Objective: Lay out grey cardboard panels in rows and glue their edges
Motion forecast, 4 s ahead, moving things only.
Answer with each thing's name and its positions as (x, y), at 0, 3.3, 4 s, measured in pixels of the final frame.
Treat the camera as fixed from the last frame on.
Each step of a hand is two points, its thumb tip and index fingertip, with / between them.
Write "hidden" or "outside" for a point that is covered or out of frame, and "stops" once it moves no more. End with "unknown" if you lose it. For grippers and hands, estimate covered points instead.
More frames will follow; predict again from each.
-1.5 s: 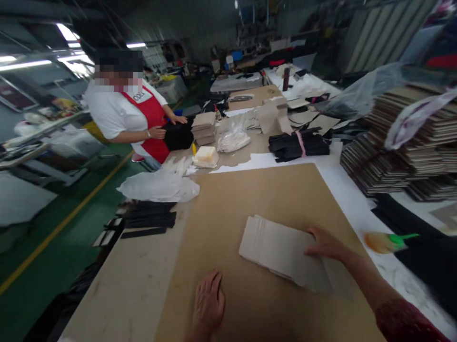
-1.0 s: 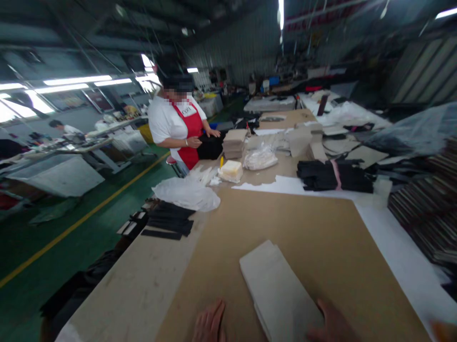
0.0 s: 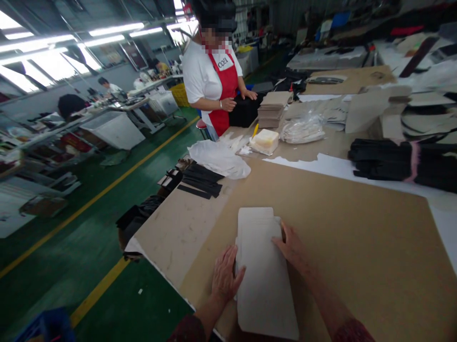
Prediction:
stack of grey cardboard panels: (263, 269) (272, 248) (272, 248)

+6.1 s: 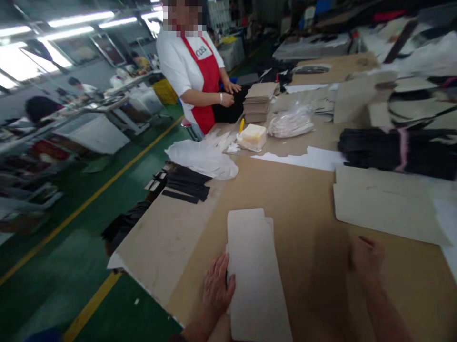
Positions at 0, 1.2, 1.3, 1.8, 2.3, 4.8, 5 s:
grey cardboard panel: (254, 274) (339, 236) (343, 236) (363, 235) (384, 233) stops
grey cardboard panel: hidden (254, 257) (254, 257) (254, 257) (254, 257) hidden (389, 273)
right hand: (328, 236)/(331, 234) (388, 238)/(384, 235) unknown

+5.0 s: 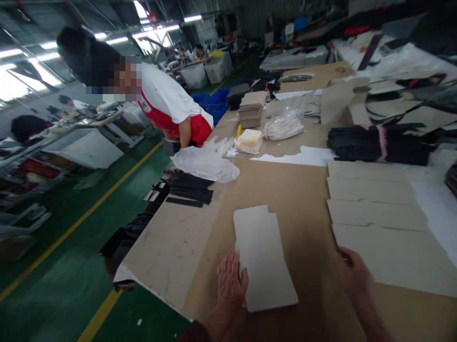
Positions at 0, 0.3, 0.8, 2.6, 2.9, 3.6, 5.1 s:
grey cardboard panel: (262, 256) (261, 256) (265, 257) hidden (400, 289) stops
grey cardboard panel: hidden hidden hidden (262, 254) (262, 254) (262, 254) outside
right hand: (320, 249)/(321, 246) (266, 227)/(269, 216) (262, 225)/(267, 213) unknown

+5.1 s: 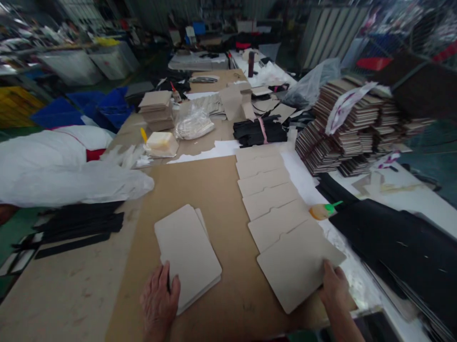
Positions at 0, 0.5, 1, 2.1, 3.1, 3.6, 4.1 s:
stack of grey cardboard panels: (188, 255) (188, 255) (188, 255) (188, 255) (188, 255) (182, 262) (144, 276)
grey cardboard panel: (300, 263) (301, 257) (288, 262) stops
grey cardboard panel: (186, 254) (186, 254) (186, 254) (214, 260) (267, 287) (303, 305) hidden
grey cardboard panel: hidden hidden hidden hidden (183, 255) (179, 261) (139, 275)
left hand: (172, 277)/(167, 264) (172, 276)/(166, 264) (169, 283)/(165, 267) (170, 280)/(165, 266) (171, 279)/(166, 265) (166, 288)/(166, 269) (126, 295)/(120, 279)
right hand: (324, 259)/(325, 264) (324, 260)/(325, 266) (250, 256)/(254, 250) (231, 251)/(233, 248) unknown

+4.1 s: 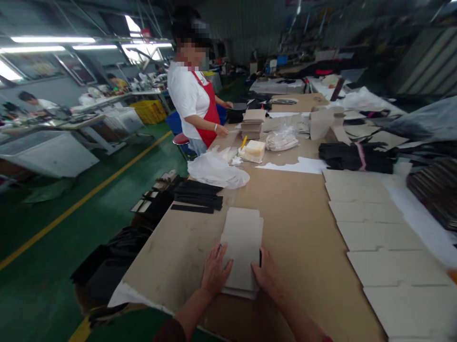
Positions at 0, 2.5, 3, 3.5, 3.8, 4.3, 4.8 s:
stack of grey cardboard panels: (241, 251) (240, 235) stops
grey cardboard panel: (241, 248) hidden (293, 170) stops
grey cardboard panel: hidden (234, 225) (234, 225) (234, 225) (234, 225) (239, 248) (240, 249)

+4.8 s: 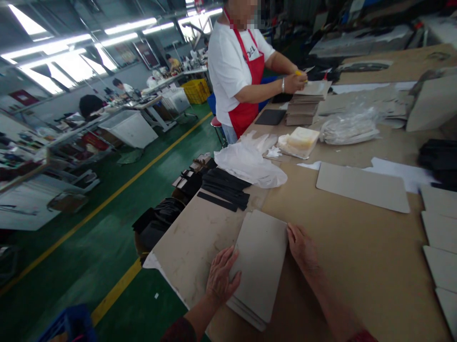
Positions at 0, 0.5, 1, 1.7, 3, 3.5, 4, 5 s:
grey cardboard panel: (259, 263) (259, 264) (261, 264) (261, 264) hidden (366, 197) stops
grey cardboard panel: hidden hidden hidden hidden (264, 252) (264, 252) (264, 252) (330, 239)

